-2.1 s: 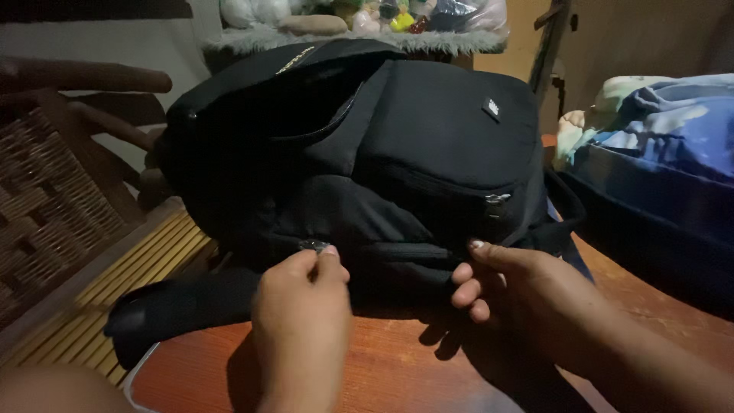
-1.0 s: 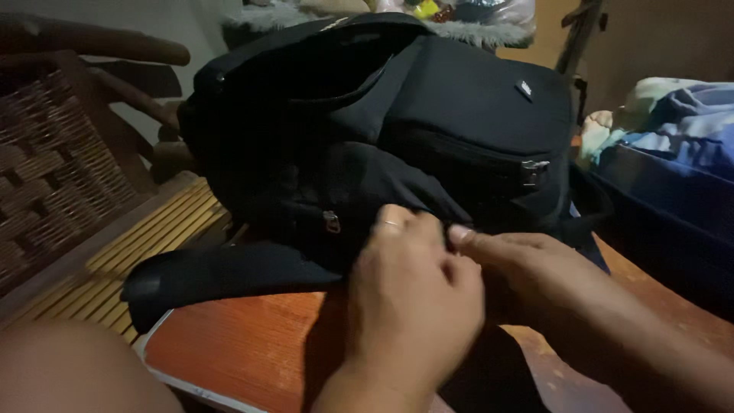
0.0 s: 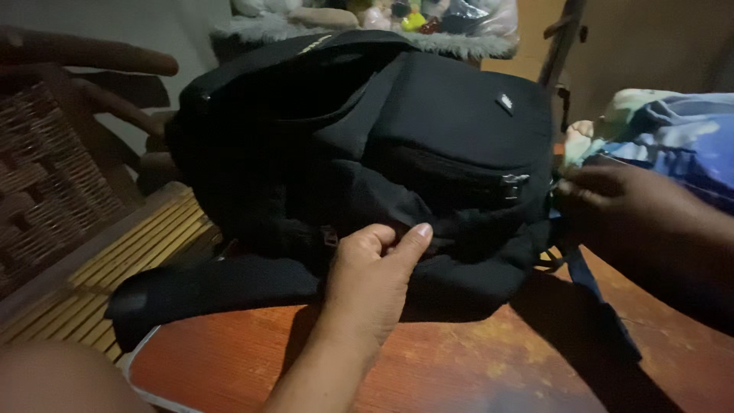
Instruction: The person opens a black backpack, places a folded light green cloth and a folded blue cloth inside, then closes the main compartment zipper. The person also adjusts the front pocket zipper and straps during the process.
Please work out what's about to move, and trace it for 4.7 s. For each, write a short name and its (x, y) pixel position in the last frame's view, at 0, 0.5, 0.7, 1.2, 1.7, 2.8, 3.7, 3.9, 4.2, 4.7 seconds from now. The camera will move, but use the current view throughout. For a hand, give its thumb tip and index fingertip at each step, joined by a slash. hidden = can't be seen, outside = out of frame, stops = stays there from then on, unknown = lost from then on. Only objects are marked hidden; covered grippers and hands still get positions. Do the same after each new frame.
black backpack: (362, 164) (362, 162) (356, 164) (360, 164) (360, 172) (357, 181) (360, 181) (361, 176) (353, 173) (347, 177)
left hand: (424, 228)/(410, 271) (428, 225)/(414, 268) (428, 223)/(406, 272) (423, 229)/(422, 257) (406, 242)/(401, 266) (565, 196)/(542, 223) (559, 216)/(544, 210) (551, 204)/(532, 202) (545, 199)/(518, 203) (539, 211)/(526, 195)
right hand: (569, 195)/(559, 202) (568, 188)/(560, 172) (571, 161)/(574, 163) (575, 169)/(578, 177) (567, 195)/(574, 218) (561, 224)/(552, 212) (543, 186)/(511, 219) (543, 181)/(508, 213) (534, 175)/(500, 209) (520, 190)/(516, 201)

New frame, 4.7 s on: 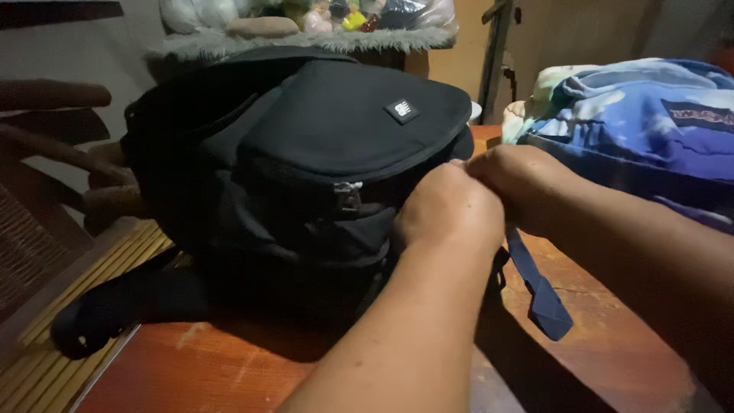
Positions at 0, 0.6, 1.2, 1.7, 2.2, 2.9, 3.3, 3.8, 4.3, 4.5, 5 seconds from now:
black backpack: (294, 184) (303, 187) (310, 183) (302, 181) (308, 185) (312, 184) (310, 183) (311, 184) (304, 189) (299, 188) (293, 191)
left hand: (477, 195)/(466, 180) (453, 243)/(443, 261) (353, 257)/(347, 294) (371, 269)/(351, 298) (369, 263)/(372, 289) (274, 248)/(273, 285) (239, 247)/(231, 249) (231, 249)/(232, 269) (259, 270)/(257, 314) (280, 282)/(277, 329) (333, 293)/(322, 321)
right hand: (466, 175)/(464, 185) (477, 166)/(475, 173) (465, 154)/(479, 174) (411, 249)/(416, 295) (384, 242)/(375, 276) (399, 253)/(390, 295) (388, 254)/(387, 302) (393, 264)/(385, 310) (399, 273)/(391, 320) (406, 274)/(400, 320) (407, 275)/(403, 317)

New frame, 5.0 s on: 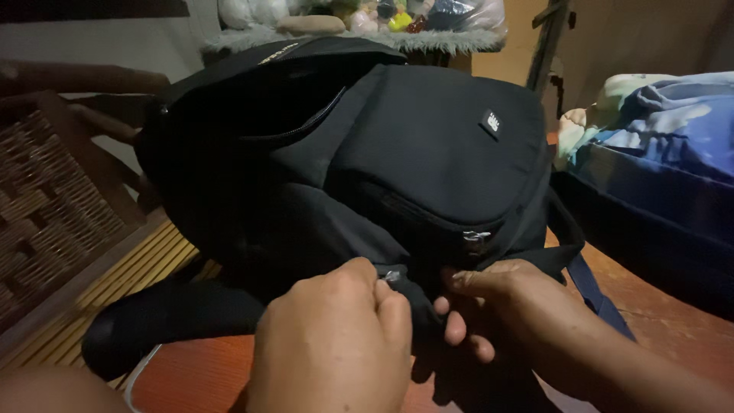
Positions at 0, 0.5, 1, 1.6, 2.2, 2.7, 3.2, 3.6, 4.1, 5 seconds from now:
left hand: (381, 288)/(368, 315) (422, 287)/(393, 302) (410, 224)/(389, 241) (444, 225)/(444, 220) (448, 181)/(438, 164) (495, 196)/(466, 126) (413, 81)/(411, 106) (393, 82)/(402, 104) (504, 75)/(493, 54) (475, 106)/(467, 123)
right hand: (452, 277)/(446, 319) (454, 271)/(444, 312) (504, 262)/(507, 306) (473, 223)/(490, 228) (463, 218)/(486, 218) (455, 238)/(460, 216) (429, 189)/(455, 193) (428, 193)/(437, 169) (413, 148)/(406, 140) (472, 160)/(471, 155)

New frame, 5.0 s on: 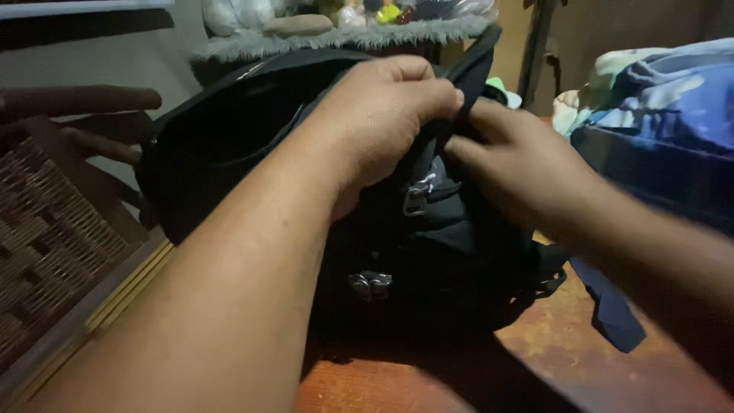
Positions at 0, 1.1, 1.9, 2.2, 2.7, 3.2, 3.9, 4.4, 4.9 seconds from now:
left hand: (455, 101)/(448, 120) (481, 119)/(451, 146) (462, 138)/(442, 156) (457, 117)/(455, 141) (459, 118)/(456, 146) (457, 127)/(451, 151) (475, 157)/(466, 135) (510, 166)/(475, 111) (479, 168)/(467, 114)
right hand: (460, 154)/(459, 148) (419, 238)/(453, 199) (419, 223)/(432, 207) (405, 209)/(431, 200) (403, 242)/(436, 227) (407, 251)/(401, 218) (450, 246)/(447, 235) (493, 218)/(510, 210) (481, 219)/(488, 215)

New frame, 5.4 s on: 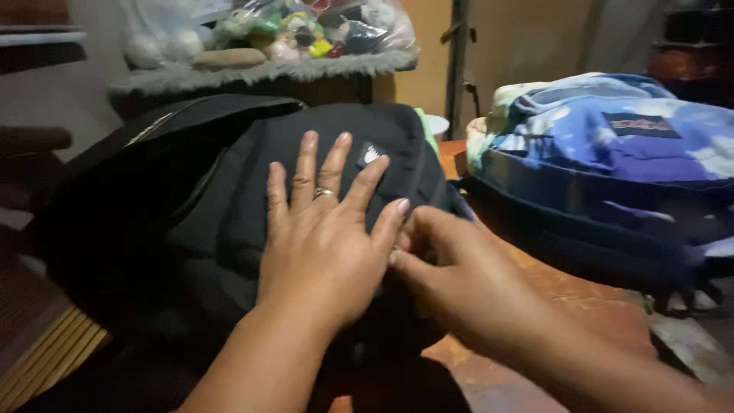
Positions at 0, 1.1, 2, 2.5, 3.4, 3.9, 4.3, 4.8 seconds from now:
black backpack: (252, 235) (251, 235) (264, 234) (277, 233) (272, 233) (268, 234) (267, 230) (271, 225)
left hand: (404, 206)/(379, 157) (398, 202)/(380, 152) (393, 197)/(384, 152) (400, 207)/(388, 160) (396, 201)/(397, 161) (397, 196)/(399, 166) (375, 211)/(390, 159) (356, 229)/(391, 184)
right hand: (385, 250)/(399, 260) (403, 258)/(417, 262) (384, 252)/(393, 255) (381, 254)/(375, 244) (388, 261)/(380, 260) (357, 283)/(373, 296) (380, 276)/(375, 275) (372, 269)/(394, 295)

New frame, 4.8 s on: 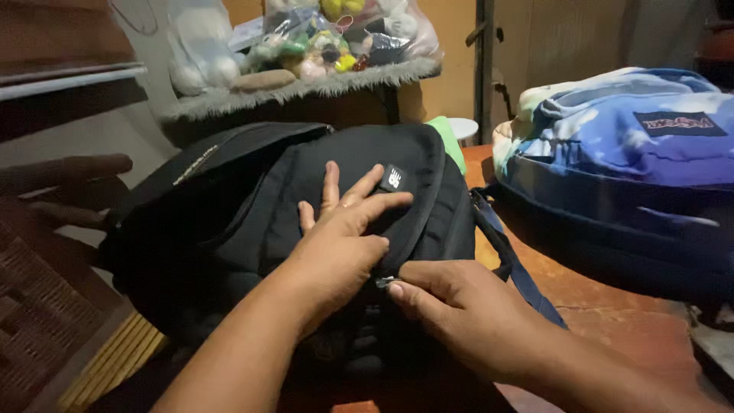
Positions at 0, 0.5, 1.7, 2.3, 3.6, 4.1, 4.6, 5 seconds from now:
left hand: (377, 250)/(411, 203) (404, 250)/(377, 255) (364, 195)/(353, 212) (362, 194)/(364, 211) (367, 196)/(356, 214) (367, 193)/(360, 214) (360, 189)/(367, 208) (361, 191)/(365, 209)
right hand: (393, 291)/(417, 317) (372, 299)/(392, 332) (387, 247)/(390, 260) (416, 237)/(423, 236) (336, 267)/(364, 259) (361, 277)/(359, 267) (377, 259)/(367, 249) (408, 240)/(409, 237)

